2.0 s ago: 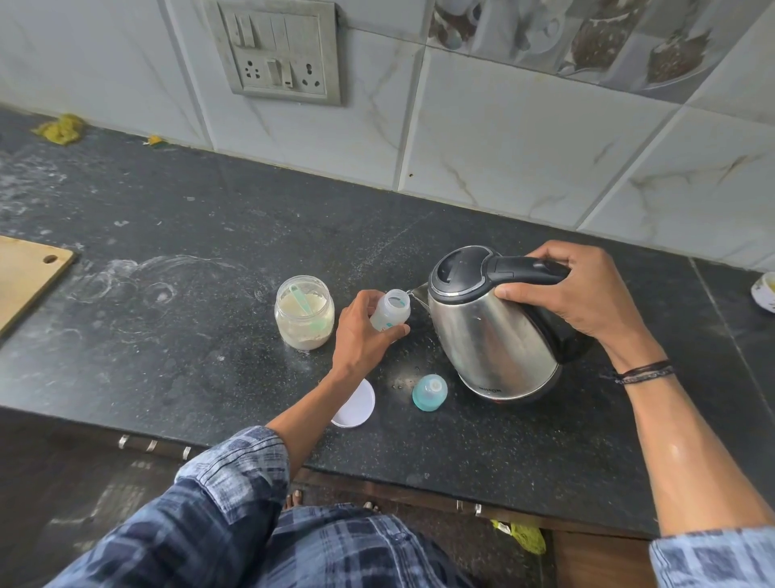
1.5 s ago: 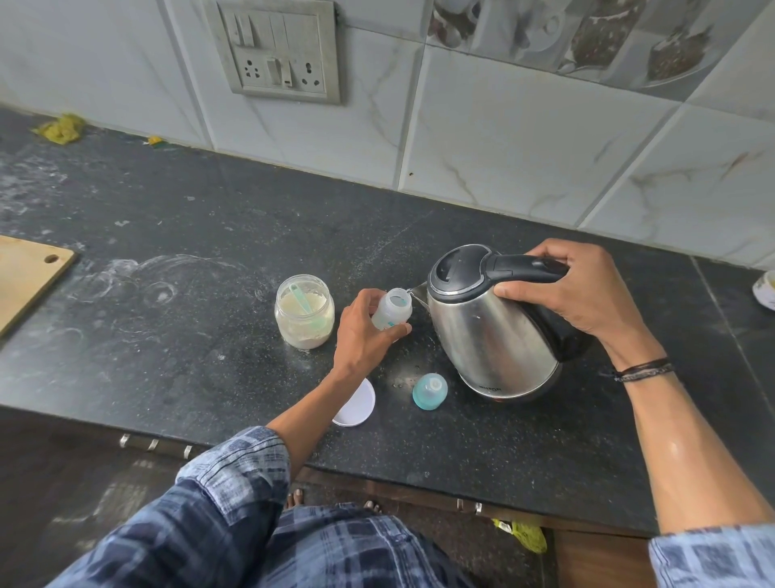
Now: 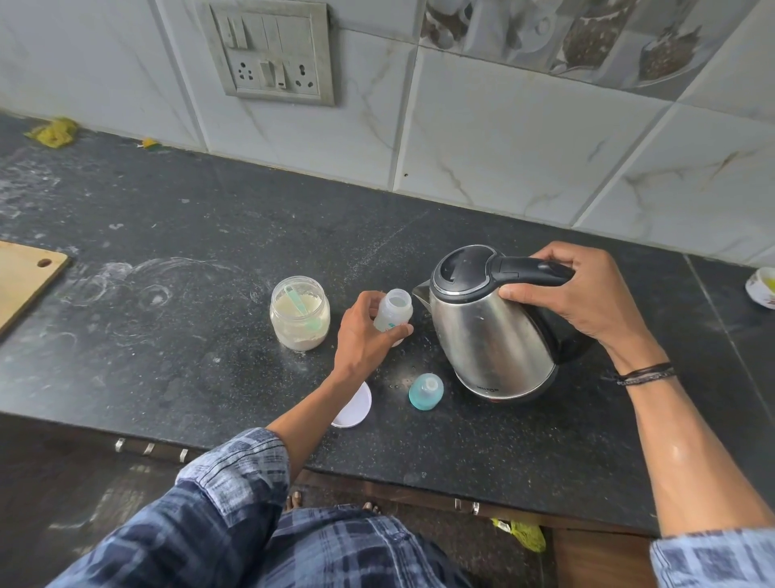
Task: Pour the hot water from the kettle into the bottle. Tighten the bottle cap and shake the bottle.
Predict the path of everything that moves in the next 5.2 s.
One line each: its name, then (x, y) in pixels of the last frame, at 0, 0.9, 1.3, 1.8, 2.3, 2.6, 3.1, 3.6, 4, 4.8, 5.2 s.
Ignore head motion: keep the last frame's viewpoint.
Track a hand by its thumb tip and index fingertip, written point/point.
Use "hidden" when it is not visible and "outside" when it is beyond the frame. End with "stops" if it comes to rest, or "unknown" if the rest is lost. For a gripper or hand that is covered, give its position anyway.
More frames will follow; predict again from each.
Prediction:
stainless steel electric kettle: (488, 324) (525, 342) (531, 338) (530, 338) (533, 342) (544, 347) (550, 351) stops
clear baby bottle: (392, 313) (395, 322) (395, 325) (393, 325) (394, 325) (393, 326) (393, 326) (392, 326) (393, 325) (388, 333) (387, 332)
teal bottle cap with clear cover: (426, 392) (426, 392) (426, 392) (426, 392) (426, 392) (426, 392) (426, 392) (426, 389) (436, 328) (399, 309) (400, 311)
left hand: (412, 327)/(387, 302) (410, 337)/(391, 308) (405, 344)/(394, 310) stops
right hand: (501, 291)/(520, 274) (571, 350)/(600, 349) (570, 342)/(598, 351) (526, 367)/(578, 371) (582, 373)/(582, 393) (589, 378)/(593, 400) (579, 387)/(625, 410) (410, 394)/(428, 355) (426, 331)/(439, 308) (375, 310)/(399, 287) (392, 320)/(401, 283)

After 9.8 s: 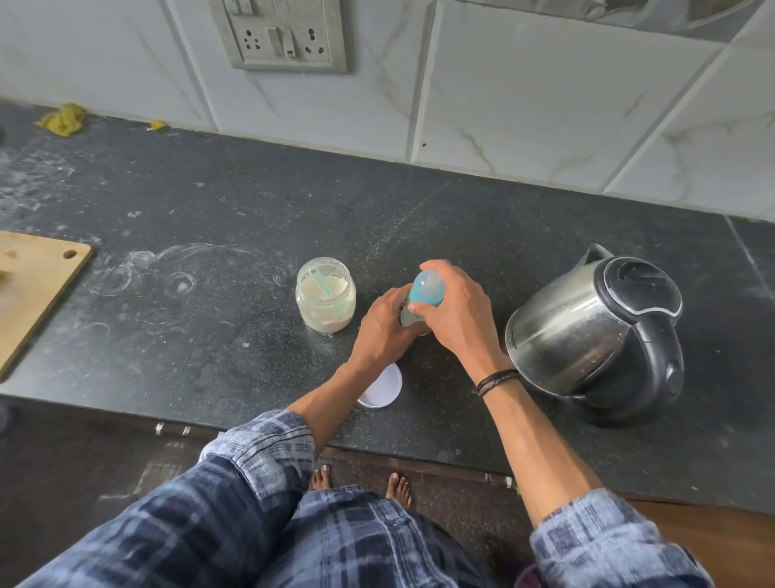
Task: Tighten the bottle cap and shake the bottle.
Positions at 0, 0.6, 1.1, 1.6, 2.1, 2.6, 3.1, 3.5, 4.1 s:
clear baby bottle: (412, 312) (411, 312) (408, 312) (412, 312) (411, 313) (418, 314) (418, 314) (445, 285) (460, 293)
teal bottle cap with clear cover: (426, 290) (424, 289) (422, 289) (427, 289) (427, 289) (427, 288) (424, 288) (471, 243) (510, 248)
left hand: (435, 319)/(427, 293) (430, 318)/(425, 297) (429, 317)/(425, 295) (429, 317)/(422, 291) (422, 314)/(422, 295) (418, 330)/(415, 299) (377, 329)/(401, 304) (379, 323)/(399, 308) (387, 329)/(402, 311)
right hand: (414, 307)/(425, 268) (412, 308)/(425, 273) (415, 311)/(423, 272) (407, 309)/(433, 284) (407, 306)/(434, 290) (405, 309)/(440, 265) (405, 322)/(435, 266) (436, 288)/(482, 217) (461, 277)/(536, 220)

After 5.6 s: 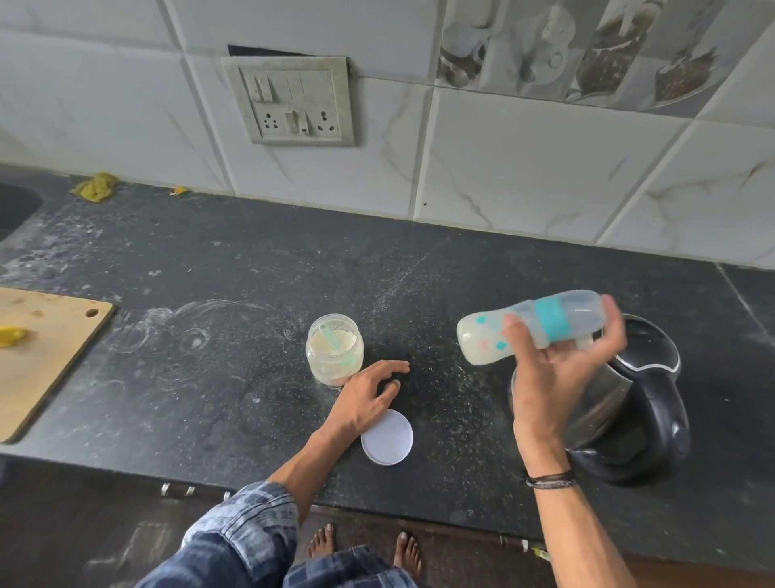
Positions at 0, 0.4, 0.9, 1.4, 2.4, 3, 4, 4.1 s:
clear baby bottle: (495, 335) (481, 339) (503, 328) (471, 340) (490, 321) (442, 378) (484, 323) (466, 329)
teal bottle cap with clear cover: (569, 315) (549, 314) (581, 311) (537, 310) (568, 303) (449, 350) (560, 306) (532, 303)
right hand: (501, 322)/(589, 300) (496, 323)/(577, 296) (517, 315)/(604, 297) (489, 321)/(565, 288) (507, 307)/(590, 287) (426, 374)/(457, 327) (485, 310)/(575, 293) (471, 310)/(550, 284)

